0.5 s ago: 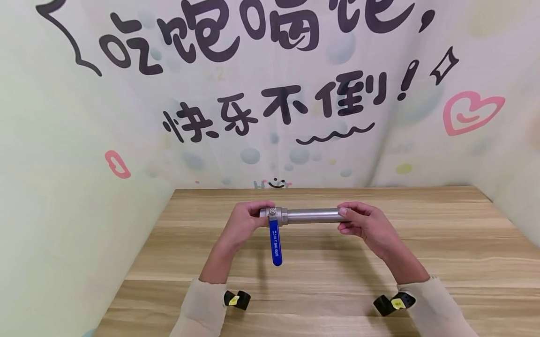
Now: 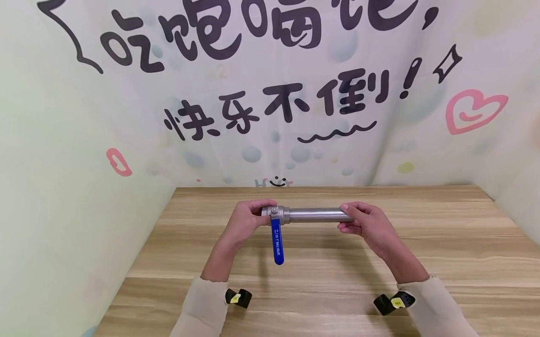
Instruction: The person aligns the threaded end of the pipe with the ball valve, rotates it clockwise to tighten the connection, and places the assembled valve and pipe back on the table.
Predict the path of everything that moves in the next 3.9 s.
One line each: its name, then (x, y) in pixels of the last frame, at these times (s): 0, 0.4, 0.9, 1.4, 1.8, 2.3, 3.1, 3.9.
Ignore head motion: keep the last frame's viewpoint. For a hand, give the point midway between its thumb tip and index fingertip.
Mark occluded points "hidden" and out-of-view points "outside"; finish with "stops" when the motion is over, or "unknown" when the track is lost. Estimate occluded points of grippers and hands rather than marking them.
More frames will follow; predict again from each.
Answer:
ball valve with blue handle: (275, 218) (276, 217) (275, 217) (274, 217) (275, 217) (274, 218) (277, 220) (282, 230)
silver metal pipe: (320, 215) (320, 215) (319, 214) (319, 213) (319, 215) (319, 215) (321, 219) (322, 226)
left hand: (275, 212) (276, 212) (275, 212) (275, 211) (275, 212) (275, 212) (277, 215) (280, 224)
right hand: (339, 209) (339, 207) (338, 212) (339, 213) (339, 211) (339, 210) (337, 215) (337, 228)

